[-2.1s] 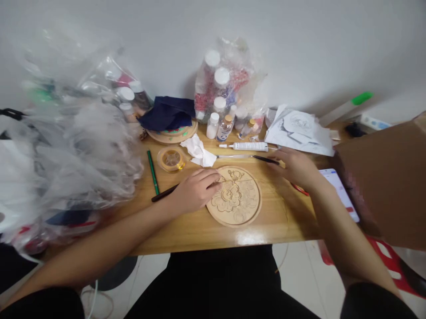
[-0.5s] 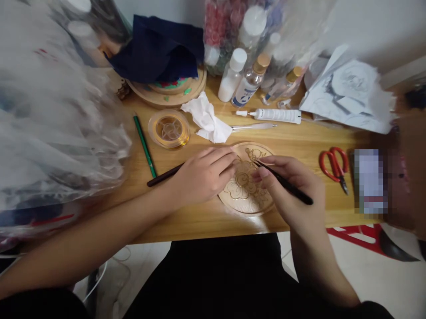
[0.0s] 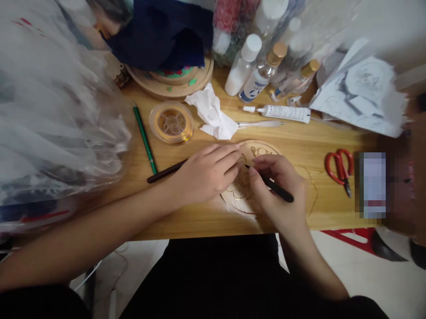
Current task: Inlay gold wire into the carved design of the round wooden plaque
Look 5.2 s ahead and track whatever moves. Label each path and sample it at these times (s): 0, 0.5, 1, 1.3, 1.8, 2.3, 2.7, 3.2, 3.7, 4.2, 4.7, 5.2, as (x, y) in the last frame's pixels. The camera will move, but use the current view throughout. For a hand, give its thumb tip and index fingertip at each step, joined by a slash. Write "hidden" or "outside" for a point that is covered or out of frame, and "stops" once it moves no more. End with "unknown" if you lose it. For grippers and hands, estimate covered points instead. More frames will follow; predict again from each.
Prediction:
left hand: (237, 171)/(236, 167) (237, 170)/(238, 164) (237, 171)/(238, 165) (237, 170)/(238, 165) (239, 170)/(238, 165) (238, 171)/(239, 162) (238, 170)/(239, 162) (239, 169)/(241, 161) (238, 167)/(243, 161) (240, 168)/(242, 160) (240, 168)/(241, 161) (239, 170)/(240, 164)
right hand: (252, 172)/(252, 163) (248, 172)/(249, 161) (249, 175)/(246, 165) (249, 176)/(249, 168) (255, 176)/(261, 164) (254, 177)/(249, 171) (255, 174)/(248, 171) (252, 172)/(247, 165) (253, 171)/(254, 157) (252, 172)/(253, 162) stops

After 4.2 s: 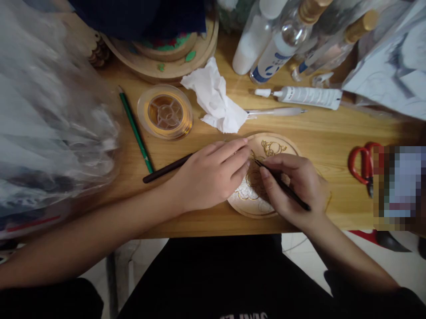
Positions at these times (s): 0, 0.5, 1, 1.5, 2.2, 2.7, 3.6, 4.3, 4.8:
right hand: (260, 173)/(264, 162) (259, 174)/(265, 162) (262, 172)/(264, 165) (263, 172)/(265, 167) (261, 173)/(264, 169) (261, 174)/(263, 171) (261, 174)/(262, 171) stops

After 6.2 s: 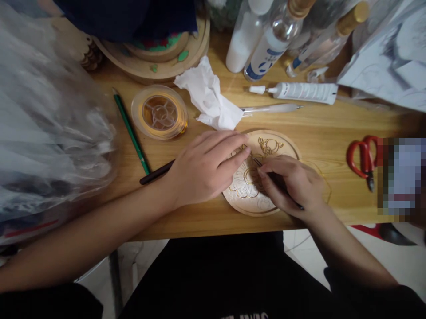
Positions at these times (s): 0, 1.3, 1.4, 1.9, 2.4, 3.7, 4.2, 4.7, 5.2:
black tweezers: (279, 184) (296, 186) (310, 190) outside (304, 204) (287, 196) stops
round wooden plaque: (260, 173) (262, 174) (262, 174) (272, 183) (277, 181) (275, 178) stops
strand of gold wire: (325, 177) hidden hidden hidden (374, 184) (338, 173) (336, 172) (329, 166) (327, 164)
left hand: (232, 163)/(247, 152) (240, 180)/(248, 157) (243, 202)/(248, 158) (249, 222)/(251, 167) (263, 225)/(255, 169) (265, 218)/(255, 167) stops
right hand: (261, 173)/(261, 177) (271, 173)/(278, 166) (280, 175)/(292, 165) (374, 205)/(416, 210) (277, 189)/(281, 184) (267, 181)/(271, 175) (264, 182)/(269, 176) stops

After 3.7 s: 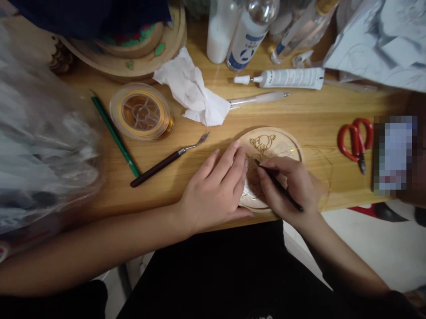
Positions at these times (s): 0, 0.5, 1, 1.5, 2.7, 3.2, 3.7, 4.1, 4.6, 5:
strand of gold wire: (326, 159) (323, 158) (317, 153) (314, 151) hidden (324, 198) (318, 195) (316, 202) (314, 211) hidden

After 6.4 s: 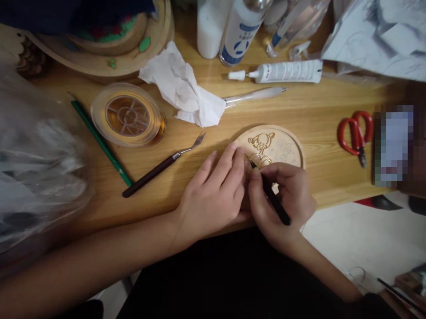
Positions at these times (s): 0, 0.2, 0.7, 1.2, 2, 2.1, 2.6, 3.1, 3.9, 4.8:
black tweezers: (270, 192) (303, 195) (277, 192) (268, 194) (270, 195) (270, 195) (268, 196) stops
left hand: (260, 204)/(245, 163) (261, 208)/(243, 164) (260, 205)/(246, 162) (261, 204)/(245, 163) (263, 209)/(244, 164) (263, 209)/(245, 162) (261, 209)/(246, 162) (261, 210)/(246, 163) (259, 206)/(239, 153) (257, 207)/(248, 159)
right hand: (252, 177)/(261, 171) (273, 174)/(286, 170) (260, 179)/(264, 175) (254, 179)/(254, 175) (253, 180)/(259, 175) (253, 181)/(260, 175) (255, 180)/(255, 178) (255, 180)/(252, 180) stops

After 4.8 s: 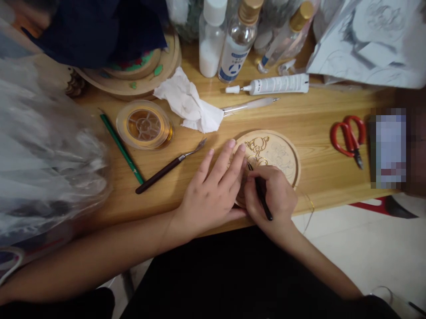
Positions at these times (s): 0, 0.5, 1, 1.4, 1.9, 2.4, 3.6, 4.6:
black tweezers: (260, 191) (261, 192) (260, 192) (260, 192) (260, 191) (283, 195) (383, 218) (284, 206)
strand of gold wire: (310, 198) (309, 198) (308, 197) (309, 197) (309, 198) hidden (371, 276) (352, 205)
left hand: (255, 205)/(245, 160) (257, 208)/(246, 170) (258, 209)/(246, 168) (256, 208)/(246, 171) (257, 206)/(244, 165) (257, 208)/(241, 164) (264, 213)/(246, 172) (260, 201)/(256, 179)
right hand: (250, 178)/(248, 178) (250, 178)/(248, 177) (250, 178)/(247, 177) (250, 178)/(248, 178) (249, 177)/(249, 179) (265, 179)/(281, 177) (362, 200)/(343, 193) (266, 194)/(274, 181)

